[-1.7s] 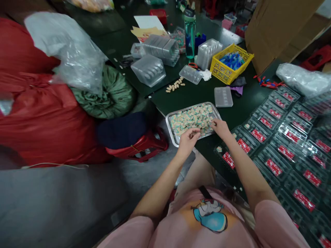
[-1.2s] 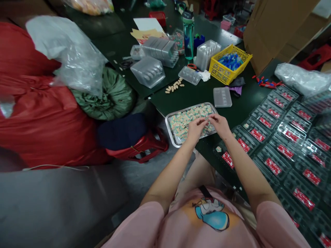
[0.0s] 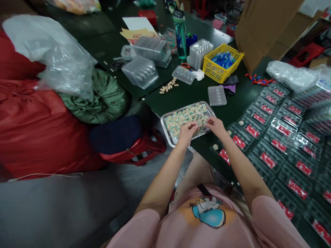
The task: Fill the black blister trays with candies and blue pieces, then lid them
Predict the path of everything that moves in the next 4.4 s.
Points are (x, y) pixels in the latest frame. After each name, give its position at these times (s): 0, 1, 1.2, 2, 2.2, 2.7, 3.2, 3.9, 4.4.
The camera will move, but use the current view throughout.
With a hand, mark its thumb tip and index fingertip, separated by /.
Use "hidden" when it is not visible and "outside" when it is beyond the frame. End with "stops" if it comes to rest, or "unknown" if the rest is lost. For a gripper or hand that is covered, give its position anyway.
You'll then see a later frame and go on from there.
stack of beige and green candies: (198, 125) (199, 119) (200, 118) (214, 118) (226, 116) (254, 107) (252, 107) (251, 107) hidden
left hand: (199, 125)/(198, 125) (198, 123)/(195, 118) (200, 122)/(196, 118) (207, 120)/(204, 117) (213, 121)/(210, 118) (209, 121)/(208, 119) (209, 121)/(207, 119) (207, 121)/(206, 119) (194, 122)/(193, 119)
right hand: (204, 125)/(206, 124) (206, 118)/(204, 116) (206, 118)/(206, 118) (206, 121)/(205, 119) (218, 119)/(217, 117) (251, 110)/(250, 109) (250, 109)/(249, 108) (250, 109)/(248, 109) (247, 108)/(244, 106)

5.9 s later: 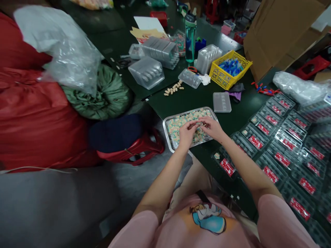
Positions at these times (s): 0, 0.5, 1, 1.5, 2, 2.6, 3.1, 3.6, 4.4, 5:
stack of beige and green candies: (199, 123) (200, 123) (199, 123) (199, 123) (193, 120) (198, 120) (207, 121) (216, 121) (273, 106) (266, 108)
left hand: (199, 125)/(197, 122) (198, 124)/(197, 122) (199, 127)/(197, 121) (199, 128)/(197, 125) (195, 125)/(191, 123) (200, 124)/(197, 122) (202, 125)/(199, 123) (206, 125)/(203, 123) (214, 121)/(212, 118) (215, 120)/(213, 117)
right hand: (201, 127)/(196, 123) (202, 127)/(199, 122) (206, 122)/(206, 122) (204, 124)/(204, 123) (209, 118)/(207, 114) (210, 116)/(208, 116) (206, 124)/(205, 122) (209, 122)/(206, 120) (269, 109)/(268, 107) (264, 110)/(262, 109)

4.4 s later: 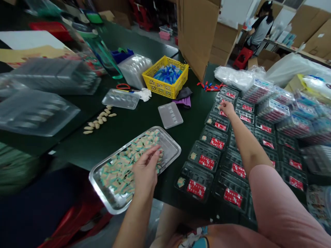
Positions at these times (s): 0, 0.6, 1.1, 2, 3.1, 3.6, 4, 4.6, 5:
stack of beige and green candies: hidden hidden hidden hidden hidden (147, 143) (141, 148) (138, 152) (141, 156)
left hand: (159, 151)/(157, 148) (160, 148)/(158, 144) (159, 149)/(158, 145) (156, 152)/(155, 147) (138, 151)/(140, 146) (146, 148)/(147, 139) (139, 155)/(139, 148) (134, 159)/(132, 156) (140, 162)/(139, 158)
right hand: (219, 107)/(218, 105) (217, 109)/(215, 108) (217, 108)/(215, 109) (217, 109)/(215, 111) (161, 139)/(156, 140) (148, 147)/(147, 144) (145, 151)/(142, 149) (146, 154)/(142, 150) (145, 160)/(143, 156)

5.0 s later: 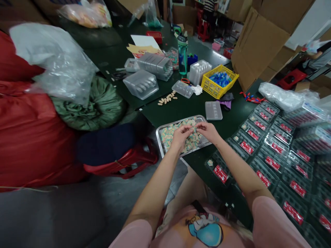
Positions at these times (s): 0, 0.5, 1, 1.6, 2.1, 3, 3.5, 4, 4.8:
stack of beige and green candies: (194, 127) (187, 126) (194, 127) (212, 120) (263, 105) (260, 106) (258, 106) (257, 106) (257, 110)
left hand: (194, 130)/(192, 128) (190, 128)/(187, 124) (193, 129)/(190, 125) (204, 124)/(199, 120) (209, 125)/(208, 122) (212, 123)/(210, 121) (212, 124)/(210, 122) (208, 126)/(207, 124) (185, 130)/(186, 126)
right hand: (195, 131)/(194, 128) (205, 122)/(202, 121) (198, 124)/(198, 123) (201, 126)/(201, 123) (259, 107)/(259, 106) unknown

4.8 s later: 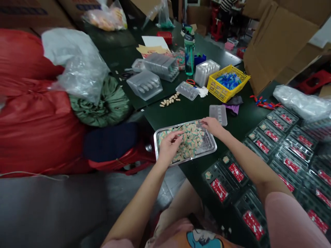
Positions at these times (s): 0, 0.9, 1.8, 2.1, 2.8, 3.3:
stack of beige and green candies: hidden hidden (203, 131) (201, 128) (196, 139) (192, 146)
left hand: (182, 137)/(184, 133) (174, 142)/(177, 138) (180, 143)/(183, 139) (180, 143)/(183, 139) (193, 145)/(193, 137) (192, 148)/(194, 142)
right hand: (202, 126)/(199, 124) (201, 132)/(199, 131) (205, 134)/(202, 132) (204, 133)/(200, 130) (201, 140)/(203, 137) (195, 147)/(196, 141)

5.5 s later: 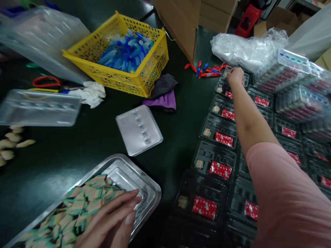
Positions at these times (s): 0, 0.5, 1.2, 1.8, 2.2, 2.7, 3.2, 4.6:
stack of beige and green candies: (228, 74) (227, 77) (227, 82) stops

